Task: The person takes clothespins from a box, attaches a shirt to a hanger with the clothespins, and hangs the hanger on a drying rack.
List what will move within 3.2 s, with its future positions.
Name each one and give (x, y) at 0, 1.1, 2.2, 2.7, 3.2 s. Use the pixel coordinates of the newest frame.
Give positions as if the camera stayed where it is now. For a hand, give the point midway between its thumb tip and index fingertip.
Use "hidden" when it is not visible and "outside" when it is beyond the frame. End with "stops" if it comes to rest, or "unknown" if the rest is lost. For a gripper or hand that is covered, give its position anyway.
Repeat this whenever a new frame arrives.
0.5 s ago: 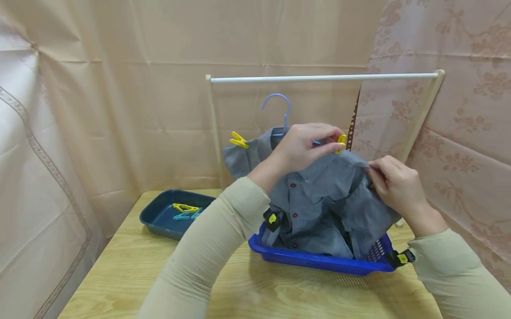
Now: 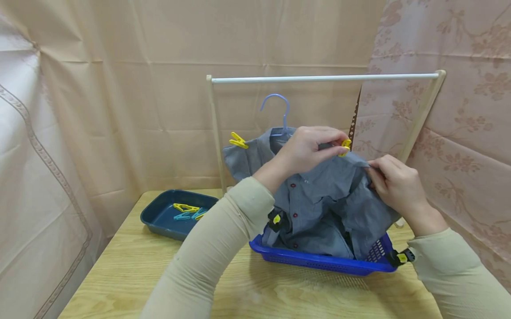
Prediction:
yellow clothespin: (345, 147) (340, 148) (343, 145) (348, 142) (353, 138)
left hand: (347, 147) (343, 147) (326, 141) (306, 146) (284, 149)
right hand: (368, 167) (365, 165) (368, 164) (374, 161) (378, 158)

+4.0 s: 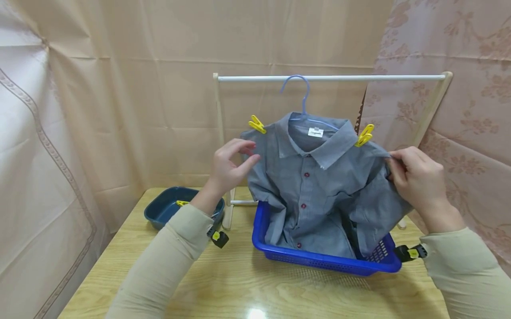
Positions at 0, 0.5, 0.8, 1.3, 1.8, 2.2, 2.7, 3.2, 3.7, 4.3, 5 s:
blue plastic basket: (326, 242) (326, 242) (326, 242) (326, 242) (326, 242) (326, 242) (326, 242) (326, 242) (326, 242) (315, 243) (323, 246)
left hand: (257, 152) (247, 161) (242, 166) (238, 175) (238, 185) (243, 197) (243, 210) (245, 222) (247, 225) (248, 226) (253, 227)

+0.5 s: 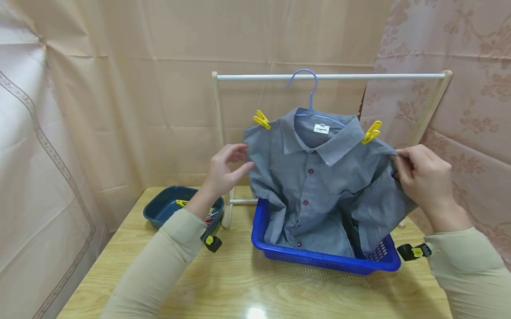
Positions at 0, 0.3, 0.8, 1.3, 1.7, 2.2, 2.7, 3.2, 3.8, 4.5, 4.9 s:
left hand: (251, 157) (245, 162) (241, 171) (240, 181) (244, 194) (245, 207) (246, 219) (249, 222) (249, 223) (255, 224) (262, 227)

